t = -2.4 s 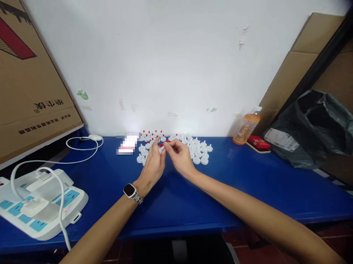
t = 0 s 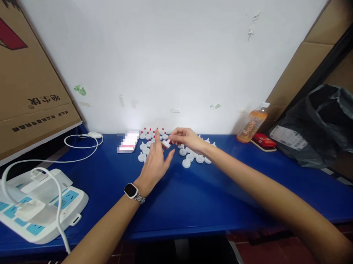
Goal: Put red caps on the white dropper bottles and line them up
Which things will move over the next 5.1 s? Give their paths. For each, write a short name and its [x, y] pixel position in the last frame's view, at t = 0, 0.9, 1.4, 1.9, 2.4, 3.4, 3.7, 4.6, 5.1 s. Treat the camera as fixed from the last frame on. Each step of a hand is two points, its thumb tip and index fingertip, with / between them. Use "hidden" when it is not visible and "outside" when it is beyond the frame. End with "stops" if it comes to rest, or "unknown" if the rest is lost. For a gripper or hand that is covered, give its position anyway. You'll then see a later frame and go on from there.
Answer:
white dropper nozzle: [166, 144] [173, 136] [173, 134] hidden hidden hidden hidden hidden hidden
white dropper nozzle: hidden [161, 155] [161, 155] [163, 145] [163, 147] [172, 149] [172, 146] [175, 131] [172, 135]
small red cap: [170, 140] [171, 130] hidden hidden hidden hidden hidden hidden hidden
small red cap: hidden hidden hidden hidden hidden [177, 142] [175, 141] [175, 125] hidden
left hand: [173, 150]/[160, 130] [168, 151]/[168, 148] [168, 150]/[167, 148] [166, 148]/[164, 141] [166, 149]/[165, 143] [175, 153]/[175, 146] [174, 152]/[174, 142] [166, 148]/[163, 141] [167, 149]/[164, 142]
right hand: [169, 137]/[172, 138] [173, 131]/[173, 132] [175, 129]/[175, 130] [170, 134]/[171, 139] [172, 141]/[173, 141] [176, 139]/[178, 142] [176, 139]/[177, 144] [177, 127]/[175, 128] [173, 132]/[170, 132]

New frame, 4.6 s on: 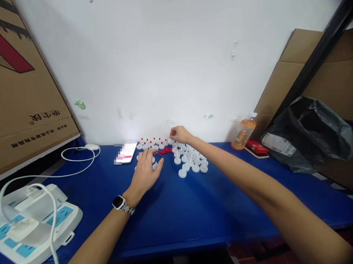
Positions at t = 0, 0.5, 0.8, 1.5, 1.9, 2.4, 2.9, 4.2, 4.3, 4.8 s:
white dropper nozzle: [155, 166] [155, 166] [155, 166] [155, 166] [161, 156] [160, 157] [160, 157] [163, 158] [163, 157] [172, 139]
small red cap: hidden hidden hidden hidden hidden hidden [166, 148] [167, 152] [166, 152] [175, 135]
right hand: [173, 137]/[171, 137] [169, 142]/[167, 142] [168, 141]/[167, 141] [173, 137]/[172, 137] [162, 151]/[164, 154] [169, 151]/[169, 151] [167, 147]/[168, 149] [168, 151]/[166, 154] [167, 151]/[166, 155] [175, 136]/[175, 137]

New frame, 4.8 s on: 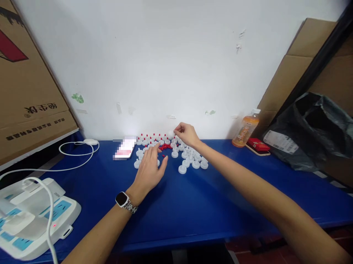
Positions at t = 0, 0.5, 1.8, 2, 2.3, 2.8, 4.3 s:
white dropper nozzle: hidden hidden [158, 163] [158, 163] [166, 151] [167, 159] [168, 158]
left hand: [167, 157]/[163, 144] [166, 159]/[166, 156] [168, 161]/[168, 160] [167, 159]/[167, 157] [169, 157]/[167, 146] [170, 163]/[168, 160] [171, 161]/[168, 159]
right hand: [175, 132]/[175, 133] [172, 134]/[169, 134] [174, 142]/[175, 142] [174, 140]/[174, 141] [168, 146]/[169, 149] [178, 143]/[177, 142] [171, 149]/[173, 151]

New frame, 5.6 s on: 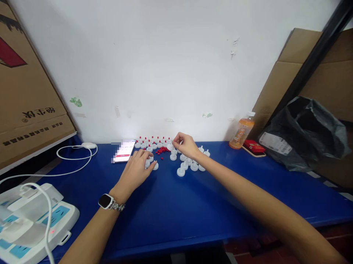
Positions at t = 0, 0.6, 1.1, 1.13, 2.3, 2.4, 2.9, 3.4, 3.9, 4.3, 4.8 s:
white dropper nozzle: [155, 166] [155, 166] [155, 166] [155, 166] [152, 185] [151, 183] [162, 177] [167, 164] [168, 166] [170, 168] [163, 166]
small red cap: hidden hidden hidden hidden [167, 159] [167, 158] [173, 154] [175, 152] [169, 157] [170, 158] [166, 156]
left hand: [156, 161]/[154, 158] [156, 162]/[156, 163] [165, 171]/[160, 165] [165, 171]/[160, 165] [161, 182]/[154, 173] [162, 181]/[155, 176] [168, 181]/[162, 173] [167, 163]/[169, 165] [171, 166]/[169, 168] [173, 168]/[171, 168] [170, 165]/[169, 164]
right hand: [174, 143]/[175, 144] [172, 149]/[171, 149] [168, 157]/[167, 159] [167, 157]/[167, 158] [169, 159]/[168, 158] [169, 159]/[167, 155] [174, 157]/[171, 153] [175, 151]/[175, 151] [169, 155]/[170, 157] [170, 152]/[173, 160] [165, 153]/[169, 158]

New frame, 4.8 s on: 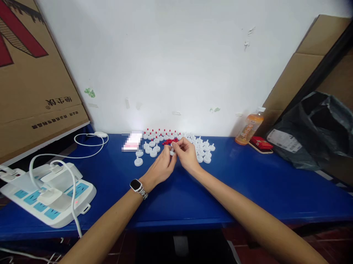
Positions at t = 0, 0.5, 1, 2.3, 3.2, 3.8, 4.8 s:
white dropper nozzle: [172, 152] [172, 150] [158, 149] hidden hidden hidden hidden
white dropper nozzle: hidden hidden hidden [155, 146] [157, 147] [165, 151] [166, 150]
small red cap: [173, 146] [171, 145] [157, 143] hidden hidden hidden hidden
left hand: [176, 154]/[175, 153] [159, 147]/[160, 146] [154, 146]/[153, 145] [160, 147]/[157, 148] [163, 148]/[160, 151] [171, 153]/[169, 153] [172, 153]/[169, 138]
right hand: [172, 143]/[176, 148] [173, 147]/[172, 147] [156, 146]/[157, 146] [167, 146]/[167, 145] [167, 141]/[167, 142] [172, 143]/[171, 144] [168, 142]/[172, 144]

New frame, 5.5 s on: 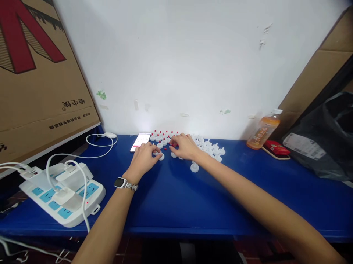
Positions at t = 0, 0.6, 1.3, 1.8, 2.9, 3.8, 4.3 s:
white dropper nozzle: [161, 156] [161, 149] [173, 153] [176, 158] [177, 156] [166, 148] [157, 151]
small red cap: hidden hidden [179, 147] [180, 151] [179, 150] [166, 141] [156, 146]
left hand: [162, 154]/[160, 154] [161, 145]/[159, 146] [181, 155]/[176, 157] [182, 161]/[181, 155] [182, 160]/[181, 142] [153, 151]/[155, 148] [153, 150]/[154, 148]
right hand: [171, 147]/[172, 146] [167, 149]/[166, 148] [180, 147]/[179, 148] [179, 149]/[180, 152] [178, 150]/[180, 151] [169, 145]/[167, 145] [156, 148]/[158, 148]

